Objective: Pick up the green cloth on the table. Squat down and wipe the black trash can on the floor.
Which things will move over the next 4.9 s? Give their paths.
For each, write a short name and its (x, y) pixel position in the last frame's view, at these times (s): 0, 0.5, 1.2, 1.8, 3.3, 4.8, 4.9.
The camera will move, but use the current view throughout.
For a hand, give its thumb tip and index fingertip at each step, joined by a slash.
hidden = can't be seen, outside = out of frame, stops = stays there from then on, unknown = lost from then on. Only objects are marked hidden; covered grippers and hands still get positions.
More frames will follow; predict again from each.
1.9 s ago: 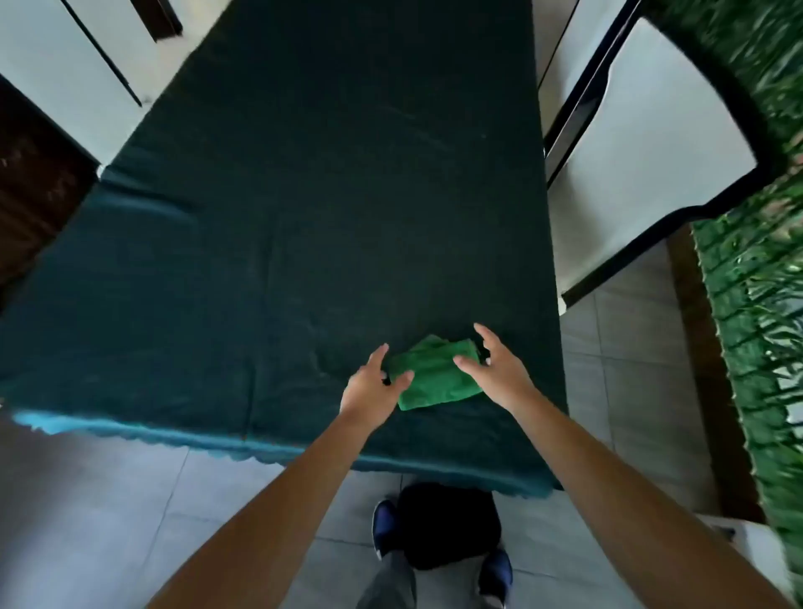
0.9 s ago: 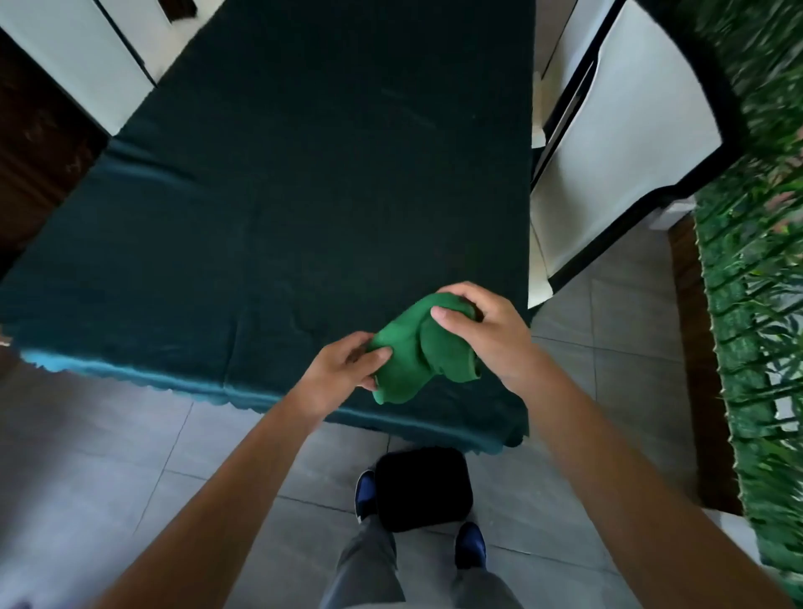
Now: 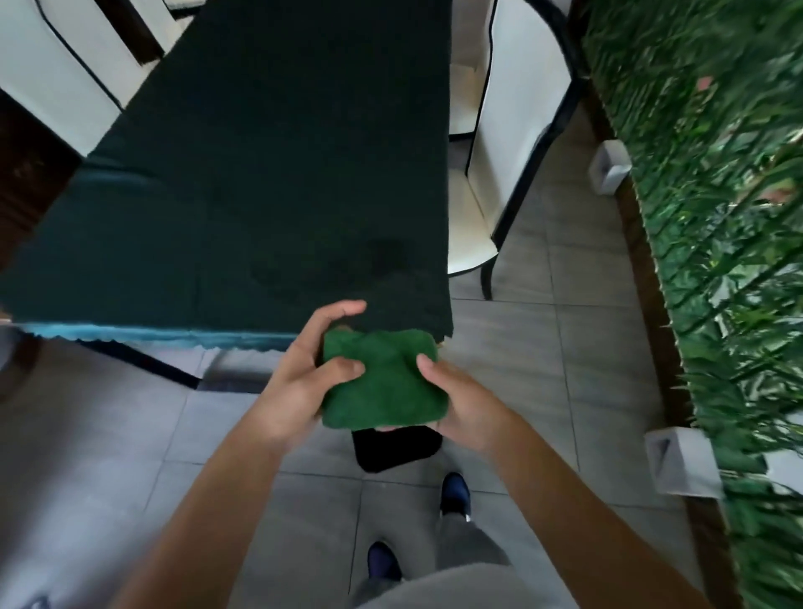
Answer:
green cloth: (383, 379) (350, 516) outside (402, 528) (412, 449) (437, 445) (412, 461)
black trash can: (397, 446) (397, 446) (397, 446) (397, 446) (393, 459) (416, 480) (416, 482)
left hand: (360, 367)/(365, 309) (319, 515)/(304, 455) (421, 600)/(396, 539) (392, 504)/(387, 476) (384, 455)/(380, 461) (391, 471)/(383, 456) (390, 469)/(386, 455)
right hand: (404, 359)/(379, 349) (386, 484)/(381, 444) (454, 562)/(452, 499) (392, 547)/(398, 489) (406, 439)/(408, 425) (436, 448)/(437, 434) (414, 464)/(411, 448)

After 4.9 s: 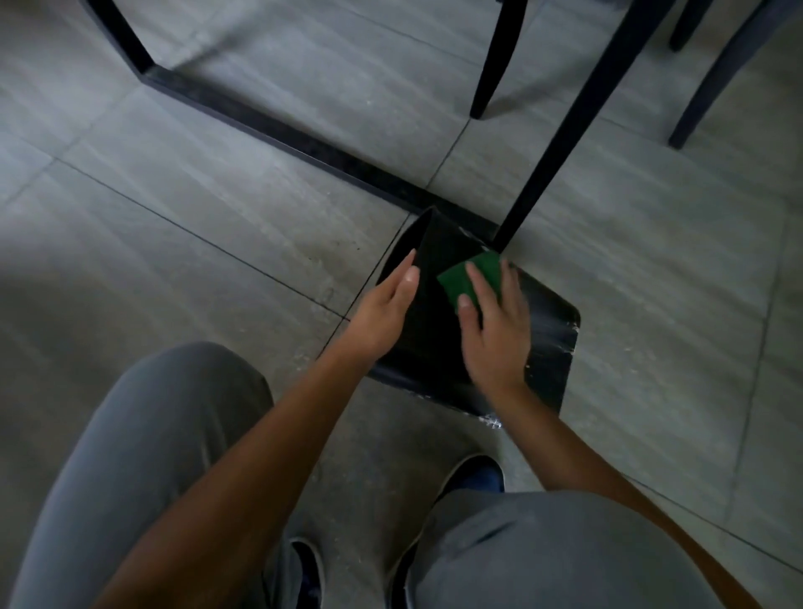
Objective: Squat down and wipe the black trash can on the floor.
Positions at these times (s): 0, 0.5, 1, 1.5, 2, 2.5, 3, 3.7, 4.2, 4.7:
green cloth: (470, 284) (499, 276) (517, 269) (530, 287) (537, 275) (542, 265) (525, 274) (534, 290) (513, 306) (498, 262)
black trash can: (462, 326) (450, 320) (428, 302) (432, 302) (440, 304) (448, 306) (447, 306) (454, 312) (454, 313) (461, 305)
left hand: (415, 271)/(415, 253) (396, 276)/(398, 251) (372, 261)/(373, 234) (364, 263)/(367, 240) (373, 269)/(376, 245) (383, 272)/(385, 249) (375, 273)/(379, 254) (377, 272)/(384, 250) (387, 272)/(389, 248) (403, 266)/(406, 241)
right hand: (468, 295)/(474, 266) (492, 287)/(506, 262) (505, 272)/(523, 255) (517, 296)/(540, 277) (523, 280)/(551, 264) (526, 272)/(554, 256) (509, 284)/(533, 262) (541, 283)/(532, 269) (501, 298)/(542, 265) (475, 279)/(480, 254)

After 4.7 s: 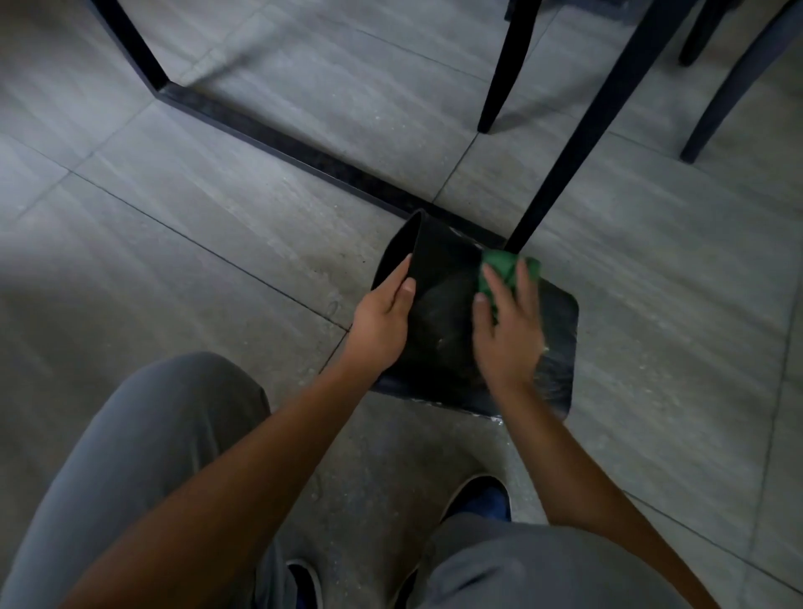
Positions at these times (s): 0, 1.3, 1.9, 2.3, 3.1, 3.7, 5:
green cloth: (506, 276) (458, 322) (467, 327) (555, 287) (422, 306) (553, 341) (544, 330)
black trash can: (467, 321) (465, 317) (464, 310) (462, 316) (486, 338) (465, 331) (474, 362)
left hand: (407, 280)/(411, 254) (390, 286)/(396, 271) (396, 300)/(390, 277) (399, 291)/(400, 273) (400, 306)/(405, 293) (387, 301)/(393, 292) (400, 318)/(404, 305)
right hand: (481, 294)/(487, 268) (461, 356)/(449, 322) (457, 358)/(450, 335) (528, 298)/(528, 287) (455, 310)/(452, 297) (528, 357)/(529, 346) (535, 287)/(546, 278)

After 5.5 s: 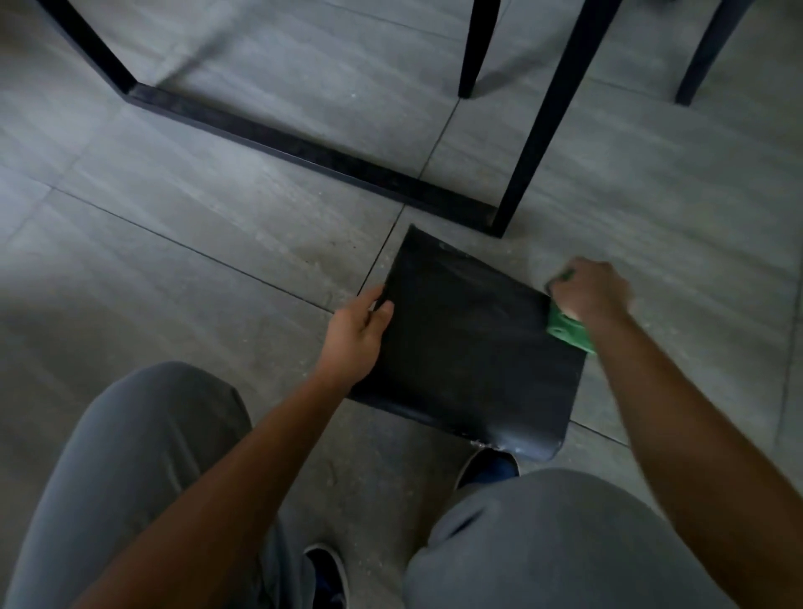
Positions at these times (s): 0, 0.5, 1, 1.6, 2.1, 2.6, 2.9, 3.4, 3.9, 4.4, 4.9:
green cloth: (568, 324) (504, 274) (450, 272) (567, 274) (562, 297) (578, 292) (563, 295) (563, 280) (576, 262) (435, 263) (532, 247)
black trash can: (467, 347) (455, 342) (460, 341) (455, 314) (449, 305) (430, 314) (435, 307) (431, 299) (445, 302) (466, 297) (448, 304)
left hand: (386, 302)/(400, 293) (385, 285)/(395, 275) (390, 287)/(395, 277) (403, 295)/(398, 226) (406, 301)/(418, 212) (393, 235)/(394, 171) (390, 281)/(365, 199) (382, 244)/(364, 178) (371, 245)/(345, 207) (382, 239)/(360, 209) (360, 253)/(343, 228)
right hand: (555, 277)/(567, 272) (514, 235)/(508, 238) (442, 277)/(469, 215) (576, 266)/(602, 243) (571, 276)/(589, 261) (590, 268)/(612, 246) (575, 283)/(594, 267) (547, 276)/(611, 228) (573, 260)/(613, 232) (421, 259)/(444, 236) (525, 256)/(552, 241)

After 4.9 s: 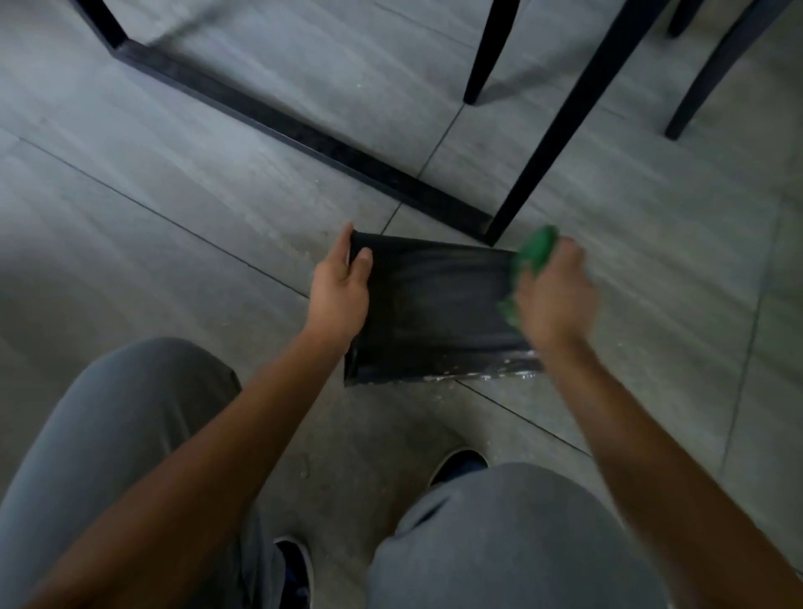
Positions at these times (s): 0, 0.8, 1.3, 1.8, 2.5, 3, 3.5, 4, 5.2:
green cloth: (529, 261) (586, 310) (524, 293) (425, 274) (523, 278) (557, 311) (571, 278) (426, 252) (488, 279)
black trash can: (445, 309) (439, 293) (440, 297) (450, 305) (439, 301) (438, 298) (453, 307) (453, 312) (445, 321)
left hand: (364, 250)/(347, 221) (350, 232)/(337, 198) (356, 236)/(343, 202) (363, 241)/(346, 210) (357, 240)/(336, 209) (344, 243)/(322, 216) (363, 254)/(342, 222) (374, 252)/(349, 215) (385, 253)/(360, 210)
right hand: (522, 269)/(549, 257) (577, 289)/(600, 284) (526, 264)/(546, 237) (437, 291)/(443, 259) (511, 293)/(528, 274) (542, 326)/(565, 311) (562, 281)/(581, 266) (429, 267)/(432, 236) (470, 290)/(511, 232)

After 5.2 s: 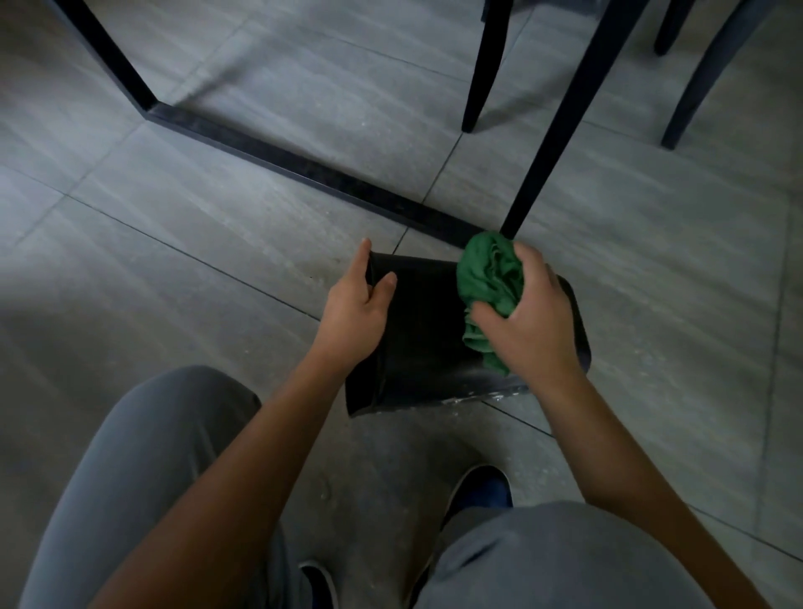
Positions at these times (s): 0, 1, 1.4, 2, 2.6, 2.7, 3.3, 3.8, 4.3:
green cloth: (489, 289) (444, 311) (598, 328) (578, 306) (453, 324) (462, 340) (557, 301) (555, 298) (559, 293)
black trash can: (452, 331) (459, 328) (457, 315) (465, 287) (471, 285) (462, 278) (452, 281) stops
left hand: (390, 270)/(366, 232) (390, 260)/(369, 224) (387, 257)/(368, 216) (403, 283)/(409, 216) (410, 262)/(405, 210) (399, 244)/(392, 192) (404, 230)/(407, 204) (372, 277)/(378, 264) (366, 333)/(375, 318)
right hand: (472, 301)/(508, 244) (473, 336)/(446, 294) (623, 352)/(599, 312) (572, 314)/(623, 281) (444, 363)/(460, 315) (454, 374)/(468, 329) (538, 322)/(569, 286) (528, 318)/(560, 287) (531, 321)/(556, 293)

